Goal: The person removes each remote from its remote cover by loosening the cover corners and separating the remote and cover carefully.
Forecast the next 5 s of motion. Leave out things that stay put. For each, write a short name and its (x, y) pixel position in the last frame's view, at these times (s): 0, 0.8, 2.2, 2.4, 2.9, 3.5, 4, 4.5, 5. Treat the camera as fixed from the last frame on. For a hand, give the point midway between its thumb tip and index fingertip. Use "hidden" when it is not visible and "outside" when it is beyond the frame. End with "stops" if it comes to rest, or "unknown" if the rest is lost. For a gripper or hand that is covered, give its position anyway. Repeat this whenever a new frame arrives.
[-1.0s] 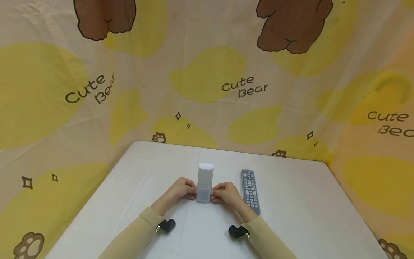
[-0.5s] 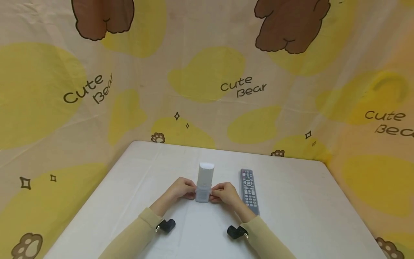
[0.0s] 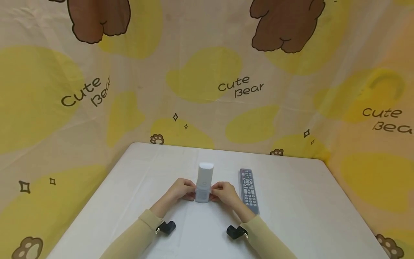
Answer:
white remote control: (204, 183) (204, 182) (210, 178) (210, 178) (209, 175) (208, 174) (210, 174) stops
short translucent remote cover: (202, 194) (203, 193) (205, 192) (204, 190) (203, 187) stops
left hand: (194, 191) (194, 190) (194, 188) (194, 186) (191, 185) (195, 182) (193, 185) stops
right hand: (208, 191) (208, 169) (215, 162) (216, 161) (216, 160) (215, 160) (217, 160) (219, 160) (221, 159)

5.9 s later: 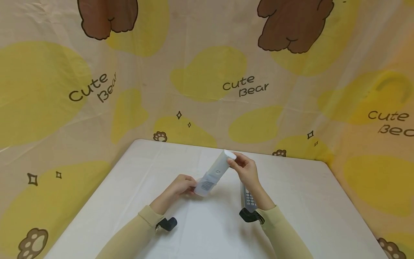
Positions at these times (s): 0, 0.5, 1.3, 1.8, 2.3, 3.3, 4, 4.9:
white remote control: (216, 172) (216, 171) (217, 172) (217, 172) (216, 172) (208, 168) (202, 167) (198, 173)
short translucent remote cover: (206, 184) (206, 184) (205, 184) (204, 184) (202, 183) (192, 175) (186, 169) (185, 164)
left hand: (195, 186) (194, 186) (193, 185) (192, 185) (192, 183) (184, 174) (176, 168) (171, 159)
right hand: (226, 158) (226, 158) (226, 158) (227, 158) (227, 160) (221, 161) (219, 162) (210, 180)

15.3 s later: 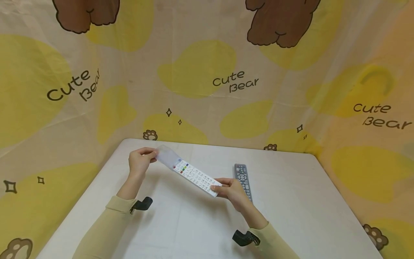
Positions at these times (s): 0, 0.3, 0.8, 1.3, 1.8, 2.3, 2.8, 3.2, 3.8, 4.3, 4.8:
short translucent remote cover: (168, 157) (167, 156) (164, 156) (157, 158) (155, 163) (156, 167) (160, 171) (163, 173) stops
left hand: (154, 151) (154, 151) (147, 150) (141, 151) (142, 155) (145, 158) (152, 160) (156, 162) (159, 163) (159, 165) (158, 168)
right hand: (209, 184) (209, 184) (211, 184) (214, 183) (211, 184) (208, 185) (205, 186) (201, 187) (197, 188) (195, 190) (192, 191)

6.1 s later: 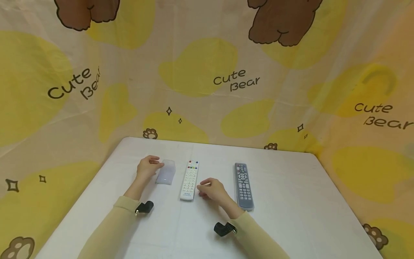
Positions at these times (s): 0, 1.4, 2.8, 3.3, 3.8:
dark gray remote in translucent cover: (243, 186) (244, 186) (243, 181) (243, 174) (245, 169)
left hand: (159, 161) (230, 177) (235, 178) (236, 171) (237, 169)
right hand: (197, 186) (248, 182) (247, 177) (247, 171) (249, 168)

